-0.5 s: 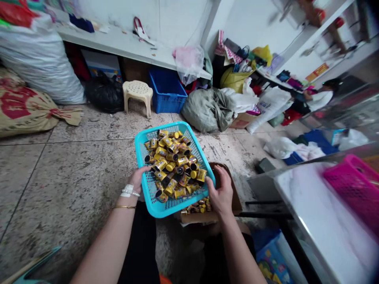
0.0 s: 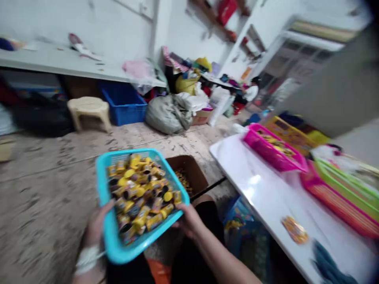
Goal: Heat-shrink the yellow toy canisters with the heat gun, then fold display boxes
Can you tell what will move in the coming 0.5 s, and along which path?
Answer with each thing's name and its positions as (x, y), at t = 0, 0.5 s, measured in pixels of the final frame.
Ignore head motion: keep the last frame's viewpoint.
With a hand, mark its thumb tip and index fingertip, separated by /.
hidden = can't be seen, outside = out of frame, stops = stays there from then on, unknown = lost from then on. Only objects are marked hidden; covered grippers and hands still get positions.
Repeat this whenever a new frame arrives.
turquoise plastic basket of yellow canisters: (141, 201) (203, 163)
right hand: (176, 206)/(173, 202) (261, 188)/(249, 184)

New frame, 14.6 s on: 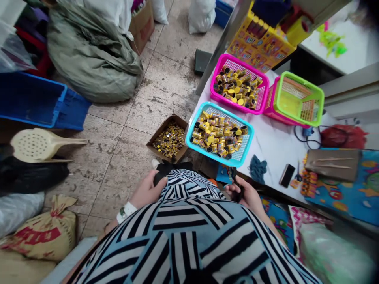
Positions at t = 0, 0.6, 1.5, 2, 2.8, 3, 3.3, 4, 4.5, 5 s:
black waist pouch with strap: (163, 172) (209, 176) (215, 168) (211, 166) (229, 170) (222, 167) (217, 170) (222, 178) (209, 181) (211, 182)
left hand: (173, 177)/(167, 180) (203, 171)/(196, 180) (213, 167)/(210, 181) (210, 169)/(212, 165) (230, 165)/(225, 166) (232, 159)/(224, 162) (229, 161)/(224, 163) (224, 152)/(223, 159) (225, 156)/(224, 162) (209, 188)/(204, 180)
right hand: (236, 175)/(240, 183) (218, 178)/(218, 185) (226, 180)/(221, 185) (226, 179)/(221, 182) (234, 179)/(228, 181) (232, 176)/(223, 173) (232, 176)/(230, 179) (229, 176)/(225, 181) (214, 187)/(211, 190) (216, 183)/(213, 187)

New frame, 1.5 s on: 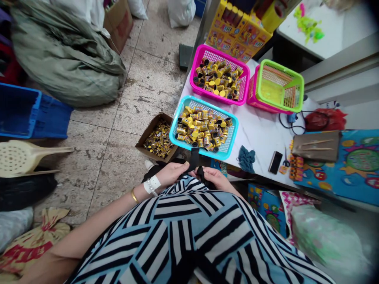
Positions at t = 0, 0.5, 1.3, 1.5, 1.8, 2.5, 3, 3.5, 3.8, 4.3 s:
black waist pouch with strap: (195, 163) (192, 162) (210, 164) (203, 161) (199, 165) (204, 172) (193, 177) (193, 178) (194, 175) (197, 177)
left hand: (192, 162)/(192, 177) (190, 164)/(194, 161) (210, 159)/(207, 160) (212, 152)/(206, 157) (210, 155)/(206, 158) (205, 146)/(206, 154) (208, 151)/(208, 157) (190, 184)/(187, 177) (192, 181)/(191, 181) (195, 174)/(188, 181)
right hand: (206, 174)/(203, 180) (206, 174)/(203, 177) (214, 172)/(210, 175) (214, 170)/(206, 168) (214, 170)/(214, 173) (210, 170)/(207, 176) (195, 183)/(193, 186) (198, 178)/(196, 182) (200, 173)/(198, 178) (204, 180)/(203, 186)

